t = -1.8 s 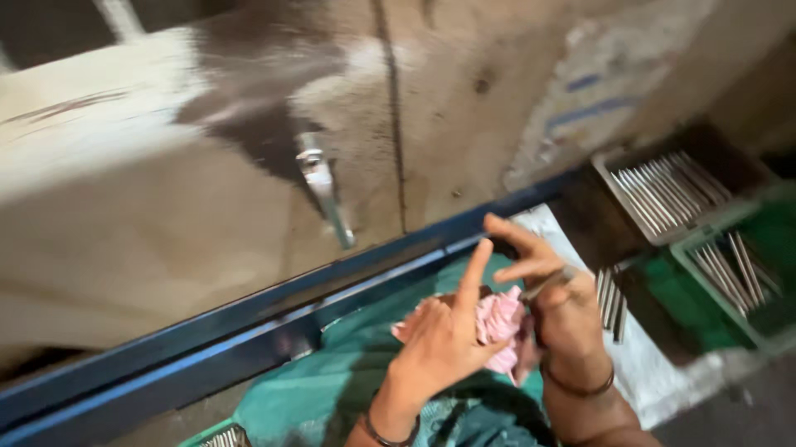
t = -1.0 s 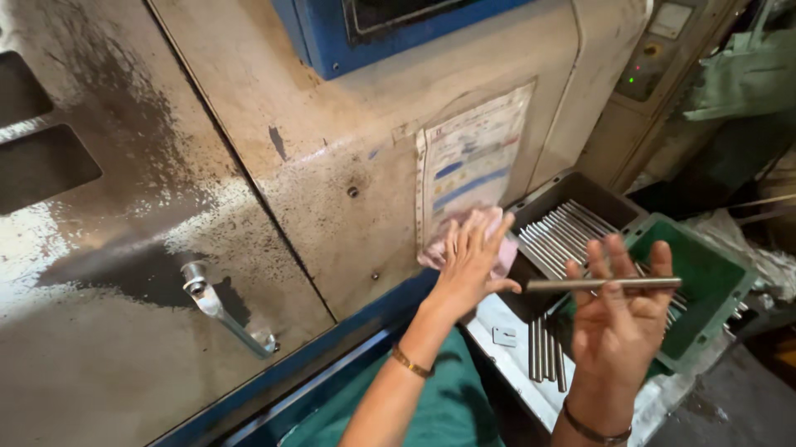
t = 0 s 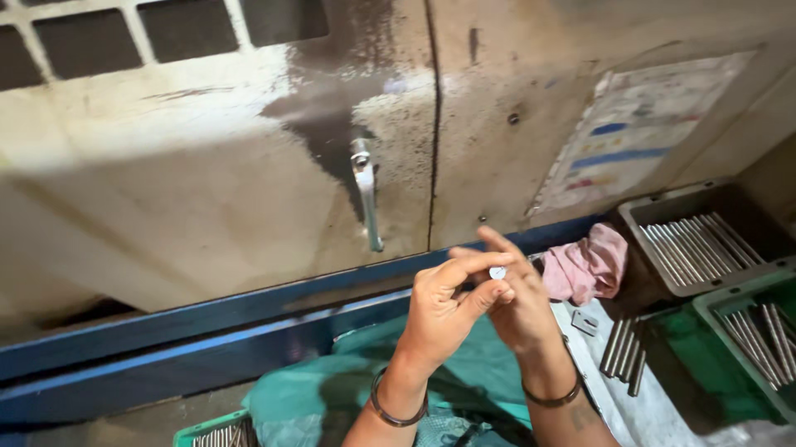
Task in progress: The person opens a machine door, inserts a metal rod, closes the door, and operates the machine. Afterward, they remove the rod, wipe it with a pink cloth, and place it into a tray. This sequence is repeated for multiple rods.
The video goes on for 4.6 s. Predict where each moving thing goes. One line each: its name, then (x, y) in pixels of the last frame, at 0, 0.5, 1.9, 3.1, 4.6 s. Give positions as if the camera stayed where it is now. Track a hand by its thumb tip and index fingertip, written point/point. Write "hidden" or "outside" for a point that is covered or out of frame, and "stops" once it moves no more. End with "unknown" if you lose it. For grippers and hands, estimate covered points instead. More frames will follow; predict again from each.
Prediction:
steel rod: (498, 273) (462, 293) (463, 275) (450, 284) (434, 247)
left hand: (505, 287)/(507, 258) (463, 299)/(470, 281) (444, 281)/(439, 279) (417, 273)/(410, 271) (423, 264)/(422, 251)
right hand: (506, 264)/(486, 232) (455, 308)/(450, 256) (490, 267)/(478, 251) (447, 302)/(451, 278) (447, 239)/(438, 223)

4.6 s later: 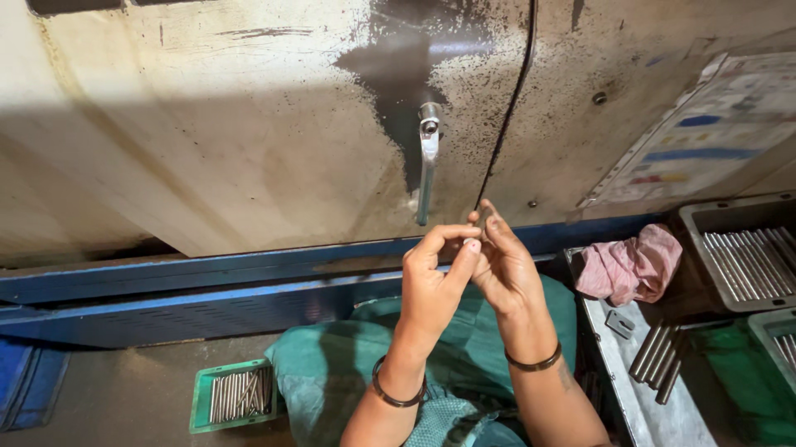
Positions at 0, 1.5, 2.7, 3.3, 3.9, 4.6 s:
steel rod: (484, 228) (576, 4) (549, 7) (554, 19) (558, 22) (550, 64)
left hand: (476, 244)/(475, 230) (438, 117)/(466, 70) (436, 128)/(477, 70) (443, 135)/(480, 82) (449, 136)/(482, 89) (451, 147)/(483, 106)
right hand: (495, 221)/(486, 204) (530, 10)/outside (527, 2)/outside (539, 3)/outside (540, 13)/outside (535, 55)/(548, 27)

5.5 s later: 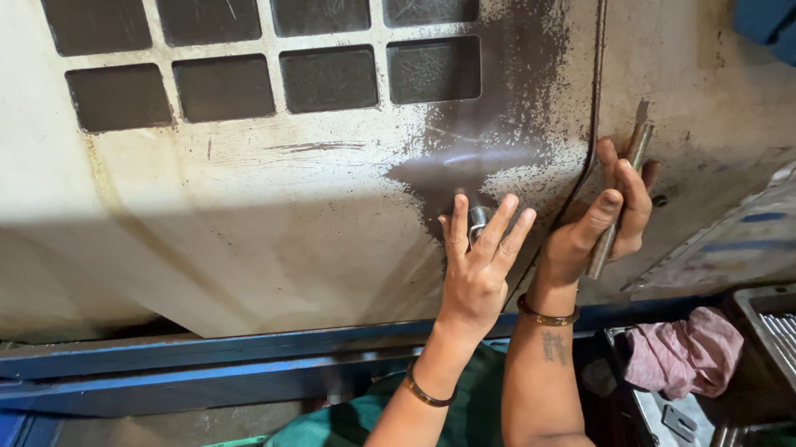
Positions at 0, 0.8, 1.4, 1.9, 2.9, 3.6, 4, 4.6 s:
steel rod: (619, 201) (636, 224) (631, 201) (665, 201) (568, 200) (547, 197) (548, 197) (609, 207)
left hand: (496, 245)/(533, 214) (495, 253)/(525, 218) (487, 250)/(524, 223) (486, 248)/(524, 223) (375, 186)/(371, 143) (386, 186)/(371, 140) (381, 181)/(368, 135) (473, 206)/(465, 155)
right hand: (616, 198)/(626, 164) (645, 222)/(613, 178) (616, 205)/(615, 163) (648, 202)/(648, 160) (556, 198)/(550, 165) (537, 190)/(528, 166) (539, 190)/(527, 163) (597, 197)/(581, 168)

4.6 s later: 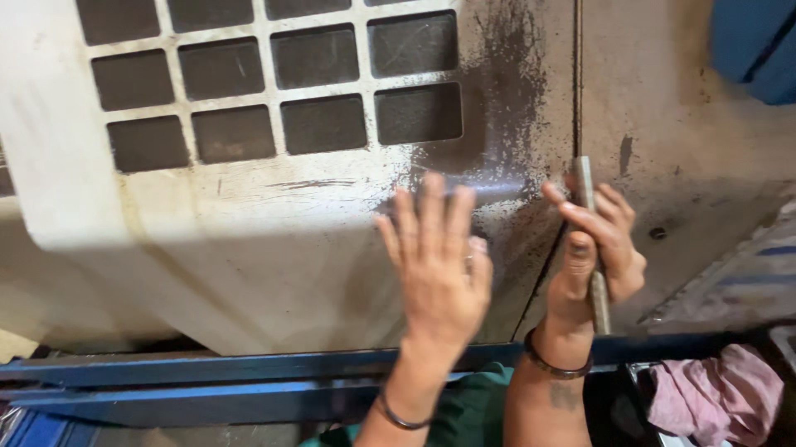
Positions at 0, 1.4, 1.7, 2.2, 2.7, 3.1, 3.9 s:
steel rod: (592, 245) (435, 186) (367, 186) (386, 139) (374, 137) (351, 137) (334, 141)
steel rod: hidden (308, 142) (308, 142) (308, 142) (325, 155) (345, 149) (306, 171)
sliding machine door with grid window and handle: (313, 186) (43, 212) (25, 212) (44, 206) stops
left hand: (467, 238)/(457, 190) (225, 283)/(235, 246) (198, 285)/(208, 245) (204, 276)/(215, 238) (210, 271)/(220, 236) (209, 276)/(219, 240) (207, 289)/(219, 249)
right hand: (577, 235)/(566, 205) (415, 189)/(399, 173) (359, 147)/(353, 142) (417, 118)/(389, 117) (391, 111)/(363, 130) (355, 128)/(371, 131) (312, 152)/(354, 119)

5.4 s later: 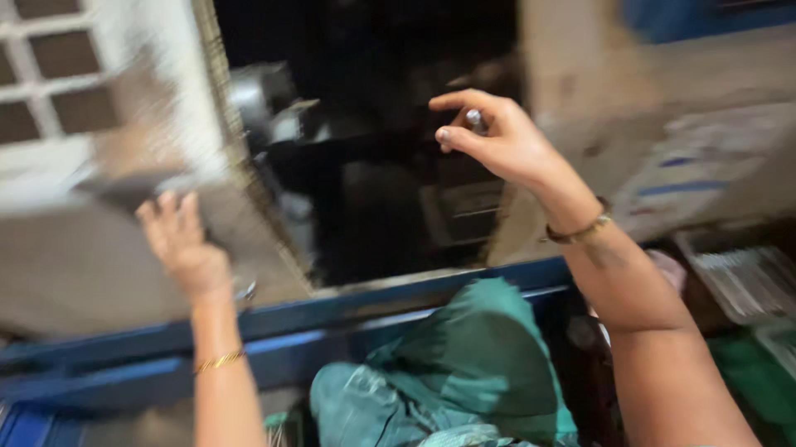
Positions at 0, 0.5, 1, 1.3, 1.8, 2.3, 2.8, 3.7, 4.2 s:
steel rod: (475, 119) hidden outside outside outside (574, 175) (523, 217) (476, 241) (448, 260)
sliding machine door with grid window and handle: (25, 174) (117, 158) (209, 139) (276, 128) (301, 123) stops
left hand: (188, 233)/(193, 196) (254, 225)/(262, 188) (364, 212)/(379, 180) (432, 210)/(447, 177) (479, 202)/(488, 166) (536, 231)/(532, 210) (502, 254)/(499, 243) (446, 256)/(443, 243) (461, 275)/(442, 252)
right hand: (442, 134)/(433, 105) outside outside outside (652, 146)/(649, 117) (572, 214)/(579, 189) (584, 256)/(589, 215) (492, 264)/(488, 251) (450, 284)/(446, 272)

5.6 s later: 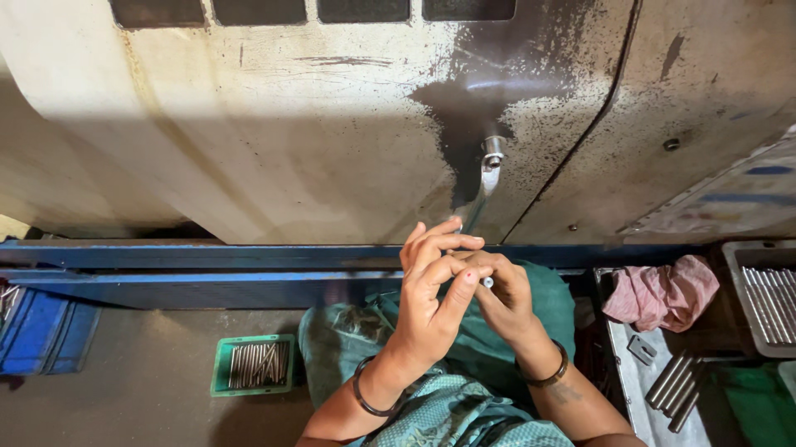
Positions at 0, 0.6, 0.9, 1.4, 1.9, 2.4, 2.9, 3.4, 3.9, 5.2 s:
steel rod: (486, 282) (500, 291) (489, 278) (498, 278) (581, 279) (654, 325) (664, 371) (666, 358) (668, 341) (576, 313)
small slotted metal gauge plate: (642, 350) (642, 350) (642, 350) (642, 350) (642, 350) (640, 353) (639, 357) (631, 346) (623, 336) (558, 312)
left hand: (476, 275)/(485, 272) (486, 287)/(491, 283) (477, 280)/(479, 276) (493, 284)/(495, 274) (583, 324)/(598, 271) (642, 345)/(658, 308) (639, 355)/(649, 350) (645, 355)/(650, 353) (643, 313)/(659, 328) (578, 277)/(571, 298)
right hand: (465, 277)/(467, 267) (469, 285)/(471, 270) (467, 284)/(464, 278) (486, 280)/(484, 271) (566, 293)/(573, 270) (647, 341)/(646, 324) (641, 367)/(665, 366) (637, 355)/(651, 355) (647, 343)/(664, 337) (580, 322)/(579, 317)

